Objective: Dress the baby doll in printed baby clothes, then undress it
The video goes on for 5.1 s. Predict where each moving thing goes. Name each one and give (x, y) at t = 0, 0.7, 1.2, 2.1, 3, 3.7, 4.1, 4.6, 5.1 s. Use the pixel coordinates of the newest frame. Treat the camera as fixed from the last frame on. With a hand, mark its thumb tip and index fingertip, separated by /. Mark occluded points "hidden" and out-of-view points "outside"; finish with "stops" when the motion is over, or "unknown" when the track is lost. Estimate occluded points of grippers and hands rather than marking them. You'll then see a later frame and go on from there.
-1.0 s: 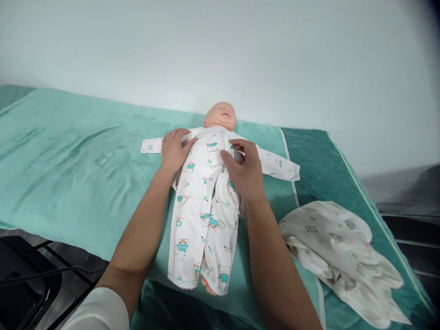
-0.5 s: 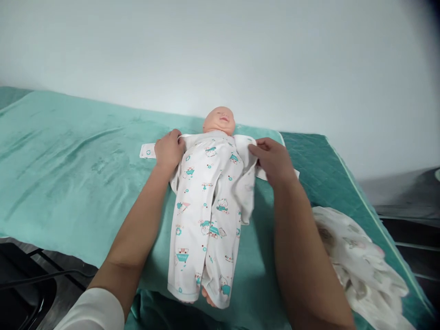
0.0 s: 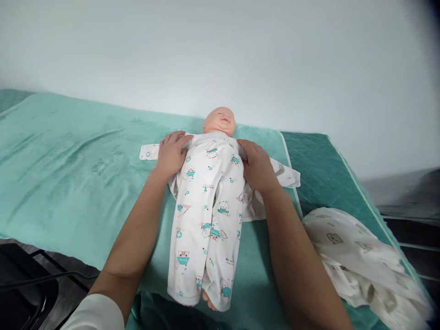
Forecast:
baby doll: (212, 174) (212, 174) (211, 177) (225, 178) (211, 175) (207, 169) (201, 162) (200, 157) (196, 157)
white baby shirt with teal print: (246, 188) (246, 189) (241, 163) (183, 176) (248, 186) (253, 185) (252, 179) stops
left hand: (180, 150)/(192, 138) (178, 152)/(185, 140) (176, 149)/(179, 140) (168, 152)/(175, 140) (171, 152)/(171, 141) (250, 157)/(250, 155) (236, 151)/(240, 147) (242, 153)/(248, 148) (240, 145)/(247, 138)
right hand: (241, 160)/(233, 143) (230, 149)/(218, 134) (185, 152)/(183, 148) (197, 145)/(195, 139) (255, 158)/(246, 146) (257, 152)/(252, 151) (267, 155)/(261, 154) (267, 154)/(261, 153) (284, 157)/(285, 143)

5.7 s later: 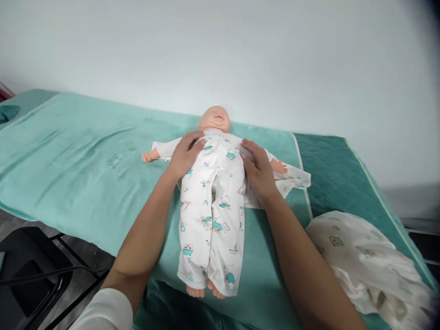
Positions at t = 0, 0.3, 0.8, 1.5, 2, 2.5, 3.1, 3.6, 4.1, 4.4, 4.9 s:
white baby pants with teal print: (212, 211) (210, 209) (210, 215) (209, 214) (209, 214) (209, 215) (211, 227) (211, 230) (212, 210) (212, 217) (211, 225)
left hand: (203, 140)/(206, 137) (209, 146)/(206, 139) (213, 151)/(203, 152) (206, 148)/(198, 149) (206, 148)/(199, 150) (208, 148)/(200, 151) (193, 185)/(190, 187) (192, 181)/(190, 183) (199, 158)/(196, 160) (198, 180)/(194, 186) (198, 189)/(192, 190)
right hand: (243, 156)/(240, 146) (233, 150)/(232, 142) (220, 150)/(228, 153) (236, 167)/(255, 180) (231, 185)/(236, 174) (228, 176)/(246, 182) (234, 179)/(246, 188) (230, 194)/(238, 197) (224, 182)/(237, 169) (227, 184)/(238, 170) (225, 205)/(233, 211)

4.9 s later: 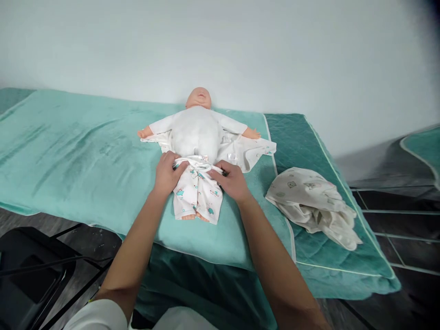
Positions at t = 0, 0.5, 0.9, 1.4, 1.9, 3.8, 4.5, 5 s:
baby doll: (197, 139) (197, 139) (197, 139) (197, 139) (197, 139) (197, 139) (197, 145) (131, 123)
white baby pants with teal print: (198, 188) (198, 191) (198, 190) (194, 196) (190, 229) (152, 163) (147, 189) (147, 189)
left hand: (185, 162)/(180, 163) (186, 171)/(180, 178) (186, 176)/(180, 180) (182, 184)/(177, 190) (183, 222)/(175, 222) (154, 177)/(148, 166) (191, 152)/(190, 151) (125, 128)/(132, 134)
right hand: (208, 169)/(215, 175) (205, 173)/(211, 172) (207, 175)/(212, 176) (200, 230)/(209, 192) (200, 235)/(209, 221) unknown

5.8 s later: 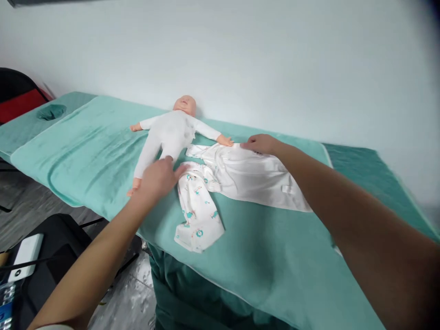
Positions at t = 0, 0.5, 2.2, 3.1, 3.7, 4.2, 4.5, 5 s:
white baby pants with teal print: (197, 207) (264, 237) (6, 278) (28, 287) (49, 281) stops
white baby shirt with teal print: (251, 176) (429, 290) (6, 276) (35, 277) (52, 264) stops
cream printed baby shirt: (405, 283) (405, 283) (405, 283) (405, 283) (411, 265) (362, 230) (356, 223) (320, 206)
left hand: (185, 164)/(174, 165) (280, 188)/(291, 159) (74, 255)/(58, 245) (59, 285)/(12, 288) (249, 239)/(254, 226) (336, 248)/(318, 200) (309, 210)/(289, 186) (275, 191)/(267, 186)
right hand: (241, 145)/(248, 149) (316, 185)/(292, 185) (261, 230)/(254, 220) (289, 263)/(278, 252) (408, 283)/outside (391, 205)/(396, 200) (322, 176)/(311, 170) (280, 193)/(290, 177)

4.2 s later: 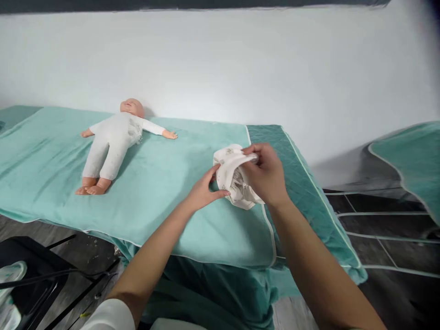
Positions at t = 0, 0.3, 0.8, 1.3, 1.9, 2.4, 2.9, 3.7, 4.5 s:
cream printed baby shirt: (237, 177) (235, 173) (227, 169) (219, 171) (225, 169) (224, 171) (223, 172) (184, 200) (208, 180)
cream printed baby pants: hidden hidden hidden (254, 146) (204, 166) (288, 141) (282, 156) (276, 174) (276, 174)
left hand: (229, 194)/(222, 166) (214, 173)/(207, 161) (195, 165)/(193, 164) (192, 162)/(192, 160) (207, 170)/(199, 163) (199, 163)/(198, 165) (200, 164)/(198, 164) (184, 131)/(190, 126) (155, 145)/(160, 143)
right hand: (240, 157)/(244, 153) (213, 147)/(206, 145) (206, 168)/(210, 155) (257, 142)/(241, 140) (204, 170)/(204, 154) (274, 141)/(293, 133) unknown

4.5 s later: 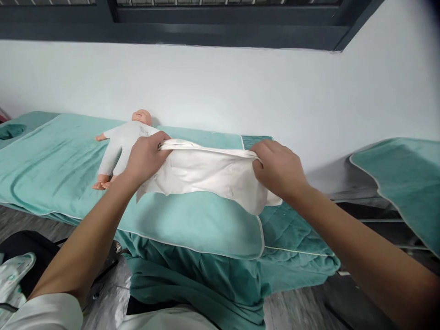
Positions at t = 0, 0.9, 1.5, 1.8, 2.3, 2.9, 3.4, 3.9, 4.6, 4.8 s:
cream printed baby shirt: (208, 174) (207, 188) (197, 183) (198, 176) (198, 167) (196, 167) (192, 168) (193, 167) (198, 168) (198, 169)
left hand: (169, 146)/(171, 145) (161, 153)/(154, 157) (187, 168)/(184, 160) (188, 161)/(183, 149) (190, 152)/(184, 144) (189, 171)/(183, 162) (158, 170)/(152, 162) (154, 162)/(147, 154) (154, 161)/(155, 162) (154, 161)/(155, 162)
right hand: (258, 160)/(247, 156) (265, 165)/(252, 159) (205, 171)/(211, 164) (207, 166)/(216, 154) (207, 156)/(214, 147) (201, 174)/(206, 165) (213, 196)/(212, 195) (220, 186)/(218, 185) (251, 164)/(253, 162) (249, 166)/(247, 159)

